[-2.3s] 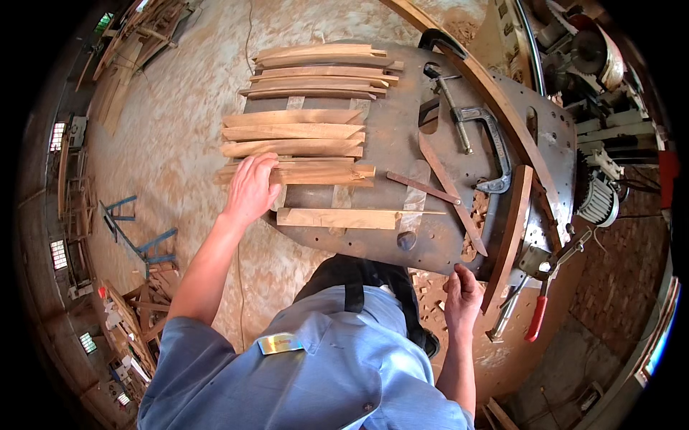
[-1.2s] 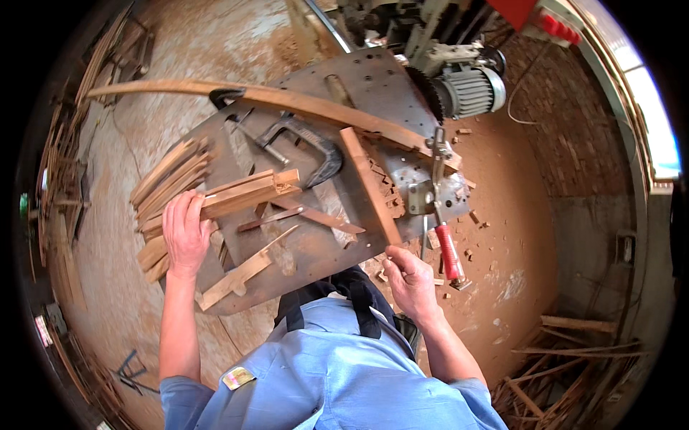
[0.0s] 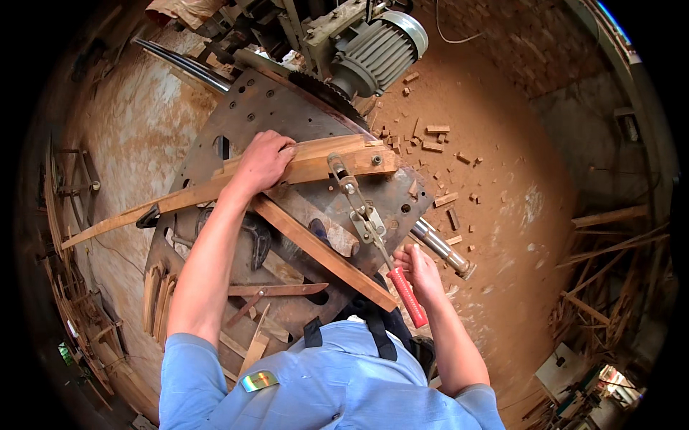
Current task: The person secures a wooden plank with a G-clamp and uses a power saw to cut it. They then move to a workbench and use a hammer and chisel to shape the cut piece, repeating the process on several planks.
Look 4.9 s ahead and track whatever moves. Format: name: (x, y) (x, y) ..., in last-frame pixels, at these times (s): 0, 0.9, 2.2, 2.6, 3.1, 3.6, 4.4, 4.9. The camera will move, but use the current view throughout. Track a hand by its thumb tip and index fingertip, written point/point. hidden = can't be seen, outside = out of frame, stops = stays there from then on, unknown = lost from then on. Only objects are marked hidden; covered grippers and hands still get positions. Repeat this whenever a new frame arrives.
bundle of short tenoned wooden slats: (301, 152) (314, 149) (318, 144) (316, 142) (317, 143) (317, 149) (322, 146) (300, 152)
slotted metal sliding saw table with curved fence: (285, 226) (267, 221) (263, 215) (263, 215) (266, 216) (282, 215) (275, 216) (259, 236)
left hand: (290, 149)/(290, 145) (300, 142)/(300, 141) (304, 140)/(302, 138) (303, 138)/(300, 136) (305, 139)/(303, 137) (310, 181)/(310, 135) (326, 179)/(317, 140) (291, 171)/(268, 131)
right hand: (413, 245)/(399, 247) (394, 236)/(377, 241) (390, 235)/(373, 241) (389, 234)/(372, 241) (388, 234)/(372, 241) (397, 234)/(381, 240) (411, 227)/(393, 231) (421, 248)/(413, 247)

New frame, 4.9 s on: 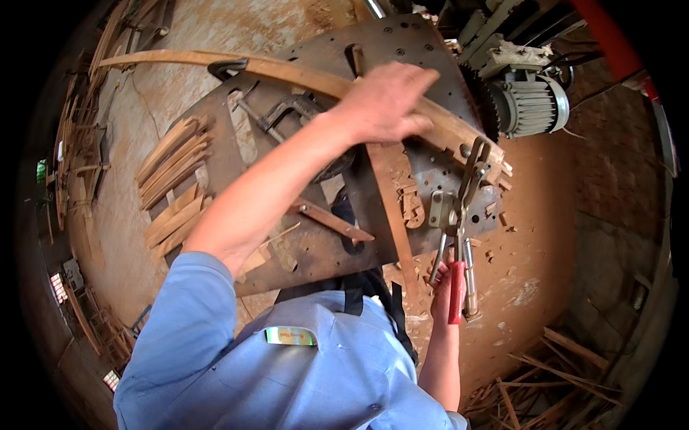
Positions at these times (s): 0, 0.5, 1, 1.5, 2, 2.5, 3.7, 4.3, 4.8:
bundle of short tenoned wooden slats: (439, 116) (439, 116) (439, 116) (439, 116) (435, 115) (436, 116) (431, 112) (431, 112) (427, 108)
notched wooden block with thin prong: (258, 256) (258, 256) (242, 255) (239, 97) (292, 52) (301, 62) (303, 63) (300, 59) (298, 55)
left hand: (421, 122)/(428, 76) (247, 227)/(246, 212) (240, 270)/(230, 245) (216, 114)/(225, 85) (279, 52)/(298, 41) (295, 61)/(303, 54) (289, 56)/(295, 52) (292, 88)/(309, 50) (295, 94)/(306, 63)
right hand: (455, 263)/(446, 258) (439, 294)/(437, 287) (417, 287)/(416, 276) (389, 218)/(401, 199) (406, 113)/(429, 105) (407, 117)/(429, 109) (408, 123)/(432, 111) (408, 120)/(431, 110) (383, 220)/(412, 194)

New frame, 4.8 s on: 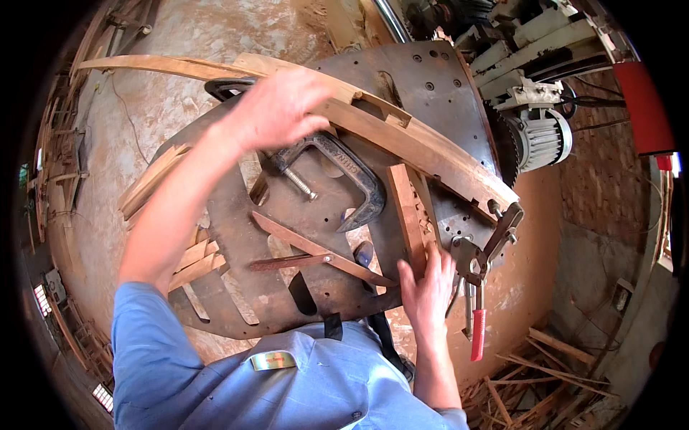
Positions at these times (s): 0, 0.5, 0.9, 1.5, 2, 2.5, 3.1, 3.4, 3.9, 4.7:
large metal G-clamp: (344, 163) (342, 160) (277, 146) (165, 345) (159, 349) (119, 319) (131, 288) (173, 197) (246, 88) (230, 82)
wooden bevel gauge: (325, 257) (325, 257) (325, 257) (325, 257) (327, 242) (372, 265) (318, 290) stops
reddish wooden bar: (410, 229) (418, 231) (415, 225) (423, 251) stops
left hand: (313, 128)/(329, 91) (308, 144)/(325, 126) (244, 141)/(262, 118) (182, 354)/(175, 336) (171, 360)/(169, 356) (132, 325)/(134, 314) (144, 286)/(154, 272) (180, 194)/(196, 184) (254, 85)/(257, 92) (233, 80)/(254, 81)
right hand: (404, 264)/(433, 240) (419, 277)/(431, 273) (414, 272)/(429, 265) (343, 276)/(350, 244) (335, 245)/(326, 231) (384, 282)/(384, 268) (280, 323)/(280, 292) (239, 276)/(229, 274) (257, 176)/(259, 182) (245, 182)/(248, 202)

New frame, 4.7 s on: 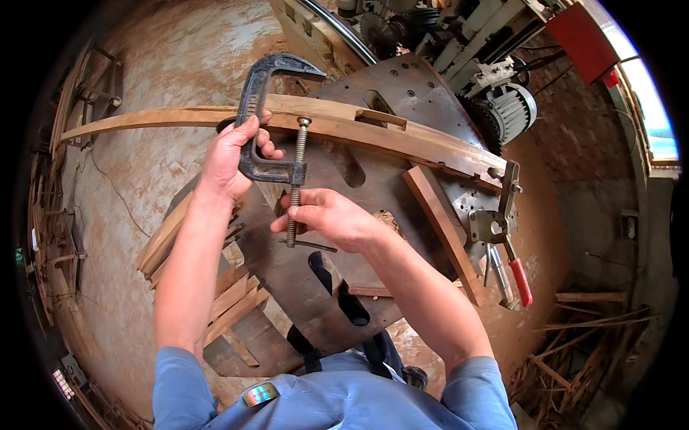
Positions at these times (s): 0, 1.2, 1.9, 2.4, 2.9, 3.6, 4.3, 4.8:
large metal G-clamp: (254, 113) (262, 121) (262, 119) (266, 120) stops
left hand: (251, 114)/(267, 114) (262, 121)/(272, 123) (263, 121)/(272, 123) (267, 120)/(276, 122) (274, 120)/(277, 126) stops
right hand: (283, 203)/(287, 224) (291, 201)/(292, 211) (285, 202)/(290, 212) (289, 198)/(286, 210) (286, 218)/(281, 218) (290, 226)/(273, 233) (288, 237)/(286, 230) (280, 232)/(281, 229)

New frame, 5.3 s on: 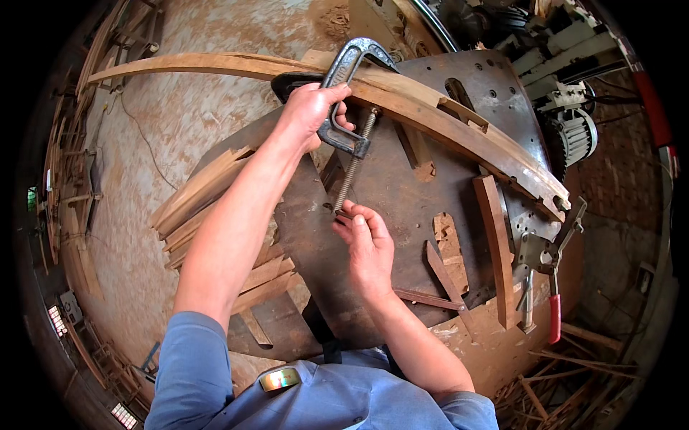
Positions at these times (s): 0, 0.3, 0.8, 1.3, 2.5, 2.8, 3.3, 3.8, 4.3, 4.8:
wooden bevel gauge: (455, 300) (455, 300) (455, 300) (455, 300) (455, 300) (455, 300) (455, 300) (459, 305) (461, 308) (385, 274)
reddish wooden bar: (497, 249) (497, 249) (497, 249) (497, 249) (497, 249) (497, 249) (497, 249) (497, 249) (486, 228) (454, 223)
left hand: (346, 85)/(347, 93) (346, 85)/(349, 93) (344, 87)/(346, 94) (343, 86)/(347, 95) (340, 84)/(344, 96) (338, 84)/(343, 96) (339, 76)/(339, 97) (340, 74)/(336, 96) (421, 304)/(428, 290) (351, 280)/(350, 276)
right hand: (358, 215)/(349, 211) (367, 210)/(351, 210) (362, 209)/(341, 205) (350, 206)/(327, 202) (310, 198)/(314, 191) (307, 204)/(314, 201) (283, 196)/(302, 205) (355, 224)/(364, 192) (491, 275)/(504, 259) (469, 255)/(474, 250)

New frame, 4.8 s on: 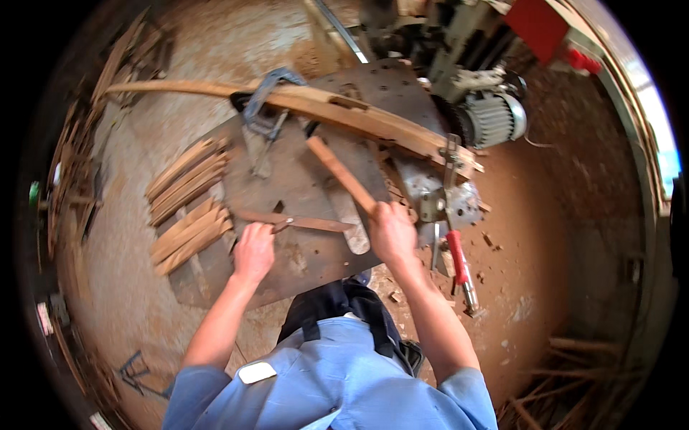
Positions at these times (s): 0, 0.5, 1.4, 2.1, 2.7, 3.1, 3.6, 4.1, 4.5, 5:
bundle of short tenoned wooden slats: (415, 128) (415, 128) (421, 137) (423, 144) stops
wooden bevel gauge: (289, 221) (325, 217) stops
left hand: (271, 236)/(269, 231) (304, 208)/(300, 190) (406, 157)/(410, 128) (402, 166)/(412, 130) (405, 164)/(414, 130) (404, 162)/(413, 129) (397, 157)/(410, 126) stops
right hand: (375, 220)/(379, 214) (404, 280)/(404, 276) (425, 279)/(419, 269) (578, 69)/(579, 74) (566, 37)/(559, 47) (569, 146)/(554, 152) (435, 233)/(416, 236) (434, 224)/(413, 228) stops

